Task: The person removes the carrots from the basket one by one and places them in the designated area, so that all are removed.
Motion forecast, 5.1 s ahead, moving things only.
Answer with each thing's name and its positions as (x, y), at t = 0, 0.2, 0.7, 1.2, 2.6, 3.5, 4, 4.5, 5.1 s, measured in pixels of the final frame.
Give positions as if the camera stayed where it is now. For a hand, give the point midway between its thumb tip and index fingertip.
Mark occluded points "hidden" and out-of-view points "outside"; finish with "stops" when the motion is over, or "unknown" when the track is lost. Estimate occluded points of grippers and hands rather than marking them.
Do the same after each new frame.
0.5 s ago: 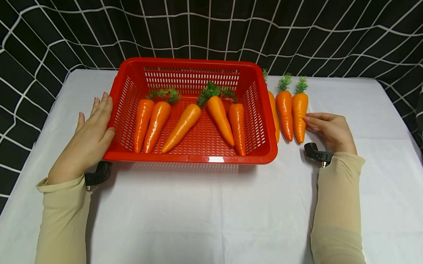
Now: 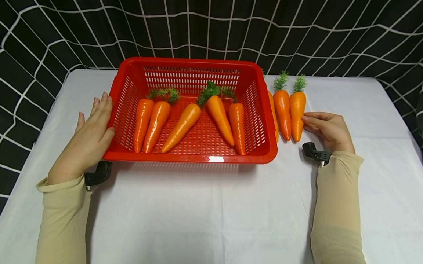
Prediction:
light orange toy carrot: (183, 127) (183, 127) (183, 127) (183, 127) (183, 127) (183, 127) (183, 127) (183, 127) (175, 124)
right hand: (305, 118) (305, 118) (308, 118) (308, 117) (304, 97) (231, 89) (204, 100) (205, 112) (197, 112)

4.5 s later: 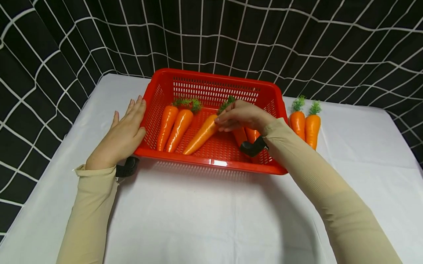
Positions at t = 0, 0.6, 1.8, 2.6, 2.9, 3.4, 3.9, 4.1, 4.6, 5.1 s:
light orange toy carrot: (204, 133) (196, 131) (191, 127) (186, 128) (191, 123) (233, 110) (262, 113) (274, 115) (293, 120) (317, 113)
right hand: (225, 122) (216, 122) (203, 115) (196, 134) (201, 130) (234, 118) (259, 121) (270, 124) (287, 128) (307, 118)

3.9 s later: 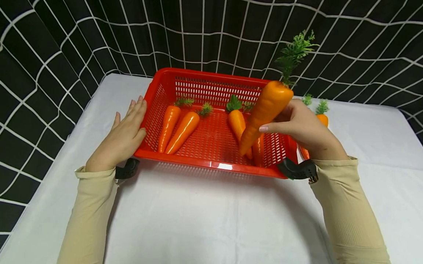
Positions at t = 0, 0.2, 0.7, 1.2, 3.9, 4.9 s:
light orange toy carrot: (266, 114) (278, 115) (300, 120) (326, 113) (349, 132) (334, 134)
right hand: (262, 122) (274, 125) (292, 130) (313, 119) (343, 134) (334, 139)

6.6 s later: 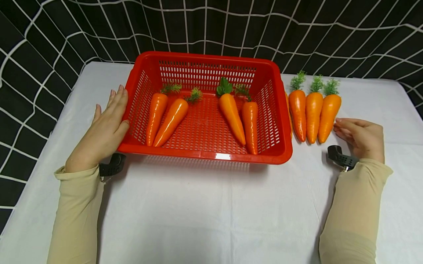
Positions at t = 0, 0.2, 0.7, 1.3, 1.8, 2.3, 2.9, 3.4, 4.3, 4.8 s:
right hand: (335, 120) (337, 120) (344, 113) (343, 99) (329, 97) (316, 98) (301, 100) (286, 92) (255, 72) (243, 81)

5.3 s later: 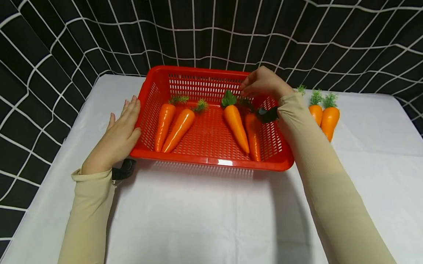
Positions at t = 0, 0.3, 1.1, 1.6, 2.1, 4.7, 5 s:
dark orange toy carrot: (253, 135) (253, 135) (253, 136) (251, 136) (244, 133) hidden hidden
right hand: (248, 95) (249, 96) (249, 103) (249, 101) (243, 92) unknown

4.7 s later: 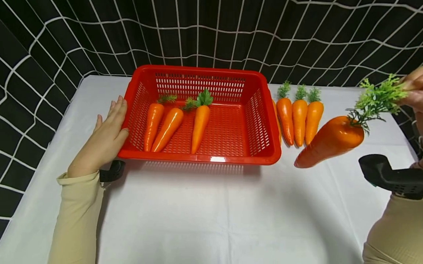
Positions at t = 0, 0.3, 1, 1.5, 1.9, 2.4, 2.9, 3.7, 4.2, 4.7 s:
dark orange toy carrot: hidden hidden (303, 171) (292, 164) (290, 162) (287, 172) stops

